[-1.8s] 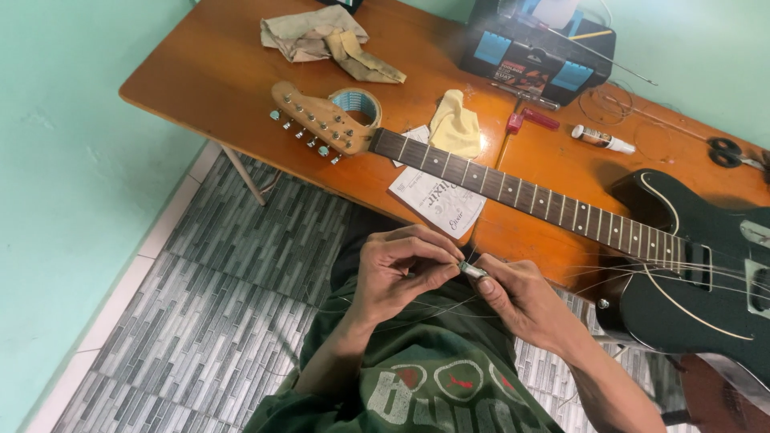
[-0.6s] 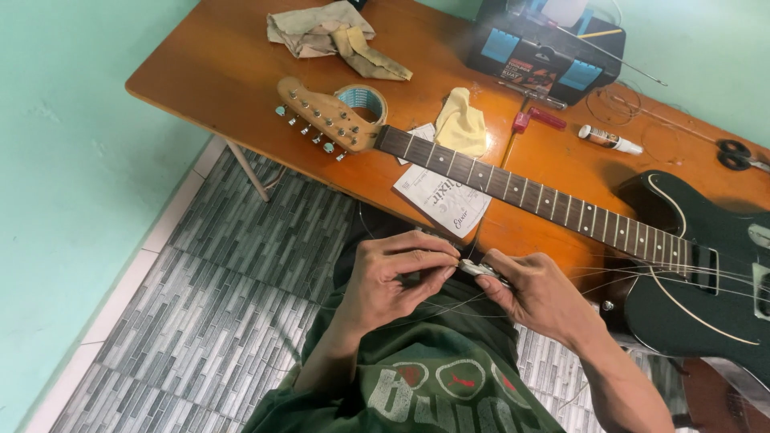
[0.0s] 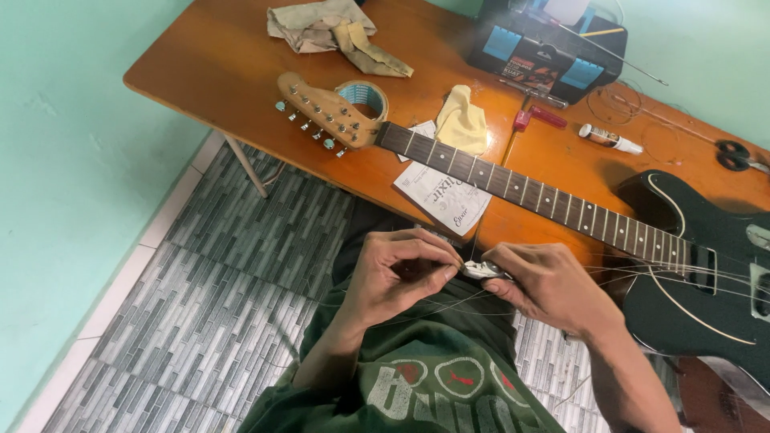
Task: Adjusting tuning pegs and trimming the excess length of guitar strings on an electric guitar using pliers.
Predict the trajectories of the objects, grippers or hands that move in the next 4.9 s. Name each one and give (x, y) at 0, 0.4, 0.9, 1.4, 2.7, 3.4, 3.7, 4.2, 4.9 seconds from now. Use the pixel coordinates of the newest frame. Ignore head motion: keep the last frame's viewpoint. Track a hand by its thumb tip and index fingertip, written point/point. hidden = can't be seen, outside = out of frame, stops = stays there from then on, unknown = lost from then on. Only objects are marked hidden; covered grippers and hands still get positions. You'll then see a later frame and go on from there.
silver metal pliers: (488, 272) (469, 247) (528, 242) (460, 260) (468, 252) (472, 258) (471, 266) (467, 278) (469, 274)
thin metal guitar string: (462, 267) (431, 254) (427, 255) (427, 239) (441, 236) (445, 243) (443, 251) (438, 261) (441, 260)
left hand: (459, 267)/(461, 269) (427, 258)/(430, 254) (425, 258)/(425, 263) (419, 240)/(424, 241) (430, 246)/(448, 235) (434, 243)/(447, 241) (433, 247)/(440, 248) (433, 259)/(439, 261) (441, 262)/(442, 261)
right hand: (484, 277)/(491, 274) (468, 244)/(469, 226) (518, 272)/(492, 265) (460, 277)/(451, 294) (459, 266)/(476, 294) (461, 269)/(484, 301) (461, 276)/(487, 306) (458, 293)/(484, 317) (461, 285)/(485, 318)

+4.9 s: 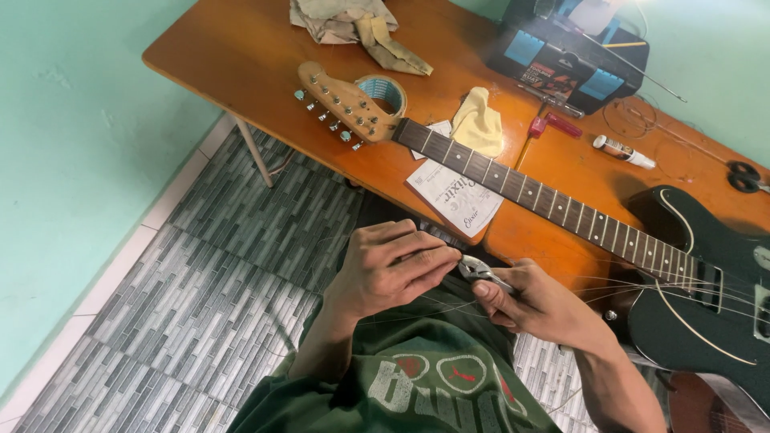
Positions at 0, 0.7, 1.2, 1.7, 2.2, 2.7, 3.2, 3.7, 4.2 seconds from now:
silver metal pliers: (484, 273) (500, 264) (536, 235) (653, 292) outside outside outside (703, 264) (628, 209)
thin metal guitar string: (461, 256) (444, 295) (465, 249) (455, 237) (445, 224) (445, 224) hidden hidden hidden
thin metal guitar string: hidden hidden hidden hidden (728, 304) (742, 304) (769, 333) (639, 248) (593, 217)
left hand: (459, 259)/(460, 257) (439, 308)/(445, 295) (466, 244)/(470, 247) (542, 289)/(546, 279) (527, 276)/(531, 265) (503, 277)/(506, 265) (531, 287)/(544, 253) (370, 195)/(372, 209) (315, 166)/(345, 143)
right hand: (475, 283)/(496, 318) (492, 273)/(506, 317) (520, 247)/(525, 283) (616, 303)/(635, 297) outside outside outside (668, 259)/(652, 245) (616, 223)/(610, 216)

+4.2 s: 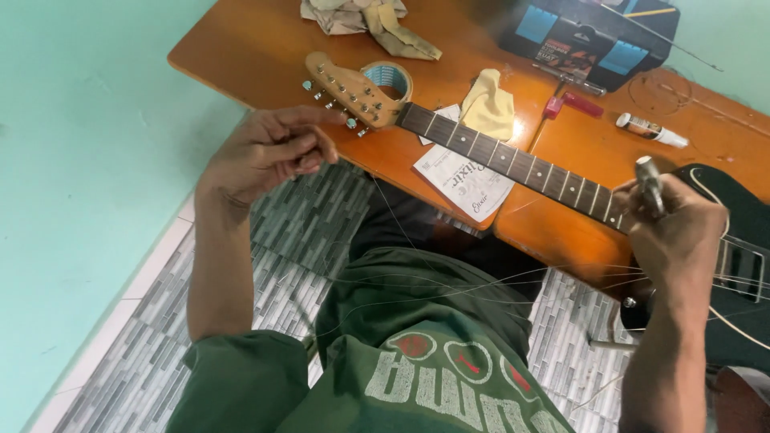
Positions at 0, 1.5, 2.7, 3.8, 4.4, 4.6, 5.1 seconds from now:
silver metal pliers: (650, 184) outside outside (525, 162) (536, 253) (519, 258) (530, 255)
thin metal guitar string: (614, 195) outside outside (476, 197) (461, 202) (477, 223) (496, 243)
left hand: (314, 144)/(343, 120) (231, 250)/(250, 245) (306, 218)/(336, 171) (422, 211)/(434, 216) (445, 202)/(454, 207) (465, 223)/(471, 232) (477, 242)/(477, 255)
right hand: (637, 200)/(630, 193) outside outside (501, 196)/(495, 189) (541, 309)/(507, 274) (521, 296)/(490, 270) (537, 274)/(504, 263)

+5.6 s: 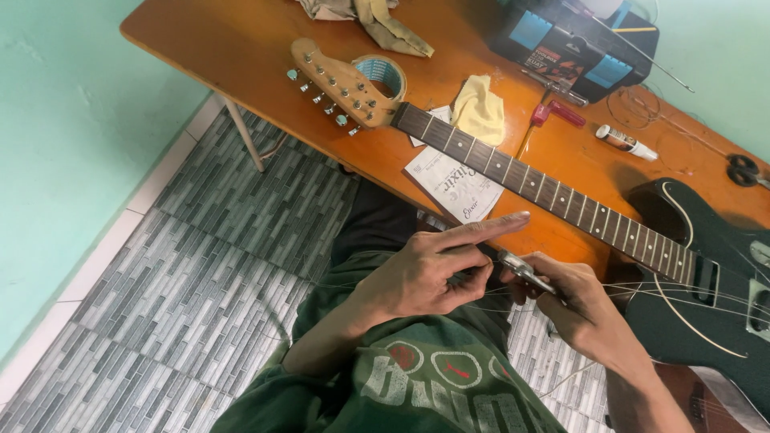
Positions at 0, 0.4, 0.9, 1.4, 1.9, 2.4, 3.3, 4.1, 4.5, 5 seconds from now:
silver metal pliers: (528, 273) (528, 275) (528, 274) (525, 265) (524, 260) (523, 266) (514, 256) (510, 257) (508, 254) (517, 249)
thin metal guitar string: (496, 261) (494, 262) (507, 261) (513, 260) (513, 259) (513, 257) (503, 250) (500, 253) (500, 251) (508, 247)
left hand: (489, 268)/(479, 279) (488, 271)/(473, 282) (496, 271)/(516, 254) (516, 272)/(510, 252) (507, 264)/(506, 253) (499, 263)/(506, 252) (495, 252)/(497, 243) (496, 255)/(497, 253) (495, 251)/(496, 247) (493, 250)/(501, 243)
right hand: (532, 295)/(505, 285) (537, 291)/(505, 283) (506, 277)/(509, 292) (490, 255)/(511, 282) (491, 247)/(506, 267) (492, 251)/(511, 288) (486, 243)/(498, 268) (472, 245)/(494, 283) (473, 242)/(494, 280) (472, 235)/(498, 274)

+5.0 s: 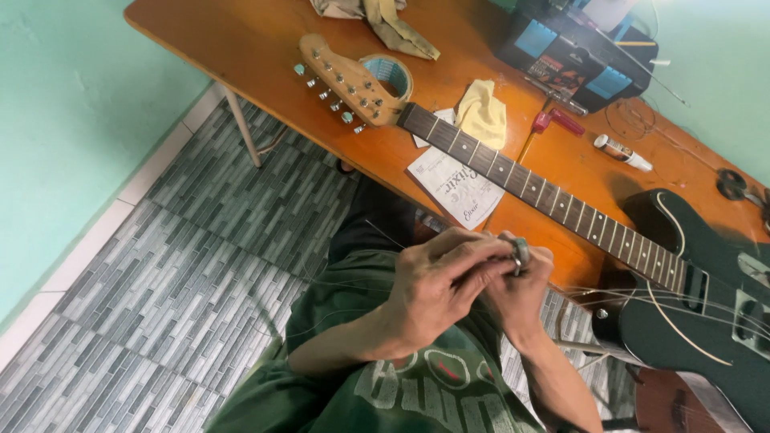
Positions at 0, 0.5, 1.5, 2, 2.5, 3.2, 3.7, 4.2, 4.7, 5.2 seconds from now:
silver metal pliers: (520, 255) (504, 257) (522, 246) (514, 252) (519, 251) (508, 259) (506, 265) (497, 229) (403, 169) (344, 77)
thin metal guitar string: (513, 253) (484, 231) (484, 240) (480, 242) (483, 244) (476, 256) (473, 265) (425, 232) (341, 144) (285, 61)
left hand: (500, 255)/(509, 248) (476, 240)/(480, 227) (475, 236)/(476, 241) (476, 230)/(469, 240) (482, 238)/(473, 233) (485, 265)/(463, 256) (488, 285)/(459, 271) (424, 227)/(417, 230) (332, 132)/(337, 151) (247, 63)/(261, 78)
right hand: (476, 240)/(499, 278) (488, 270)/(494, 281) (518, 272)/(516, 241) (504, 278)/(521, 260) (510, 278)/(522, 271) (525, 243)/(540, 251) (532, 238)/(545, 256) (506, 257)/(481, 258) (395, 185)/(414, 194) (343, 91)/(337, 108)

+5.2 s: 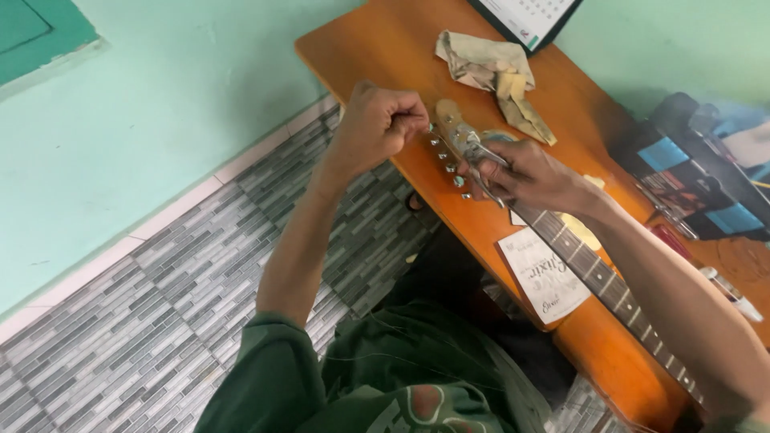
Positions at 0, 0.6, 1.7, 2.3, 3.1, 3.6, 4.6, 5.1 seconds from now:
silver metal pliers: (481, 154) (464, 163) (458, 161) (454, 158) (469, 145) (456, 135) stops
thin metal guitar string: (434, 127) (424, 132) (421, 133) (427, 139) (423, 144) stops
left hand: (400, 121)/(409, 137) (392, 119)/(397, 134) (383, 121)/(391, 132) (420, 129)/(423, 138) (420, 139)/(410, 152) (413, 135)/(407, 152) stops
right hand: (478, 167)/(463, 176) (473, 175)/(456, 185) (462, 168)/(460, 192) (458, 170)/(465, 182) (481, 162)/(477, 167) (479, 138)/(458, 148) (450, 152)/(461, 138) (449, 147)/(482, 128)

